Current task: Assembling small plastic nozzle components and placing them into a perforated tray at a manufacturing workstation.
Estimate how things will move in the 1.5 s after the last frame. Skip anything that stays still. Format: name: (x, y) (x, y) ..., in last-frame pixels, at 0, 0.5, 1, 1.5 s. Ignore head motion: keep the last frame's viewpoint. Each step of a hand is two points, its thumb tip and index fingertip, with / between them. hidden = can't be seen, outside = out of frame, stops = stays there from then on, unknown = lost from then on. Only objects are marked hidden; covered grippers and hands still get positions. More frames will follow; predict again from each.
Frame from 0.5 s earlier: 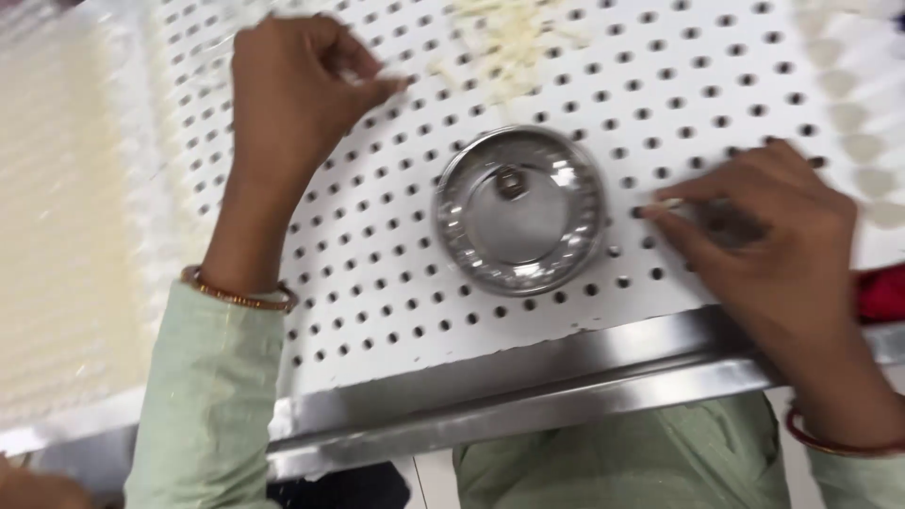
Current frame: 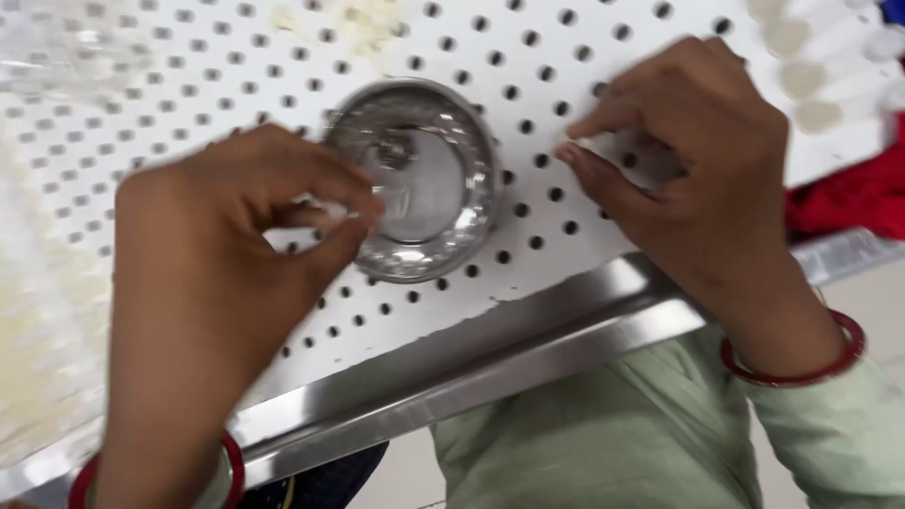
clear plastic nozzle tube: (339, 209) (412, 187) (418, 280) (367, 310)
small cream plastic nozzle insert: (583, 141) (554, 219) (488, 284) (431, 296)
left hand: (364, 219)/(367, 189) (424, 203)/(426, 162) (419, 302)/(407, 258) (390, 321)/(371, 291)
right hand: (566, 145)/(591, 131) (574, 224)/(586, 201) (524, 289)/(522, 280) (459, 313)/(458, 296)

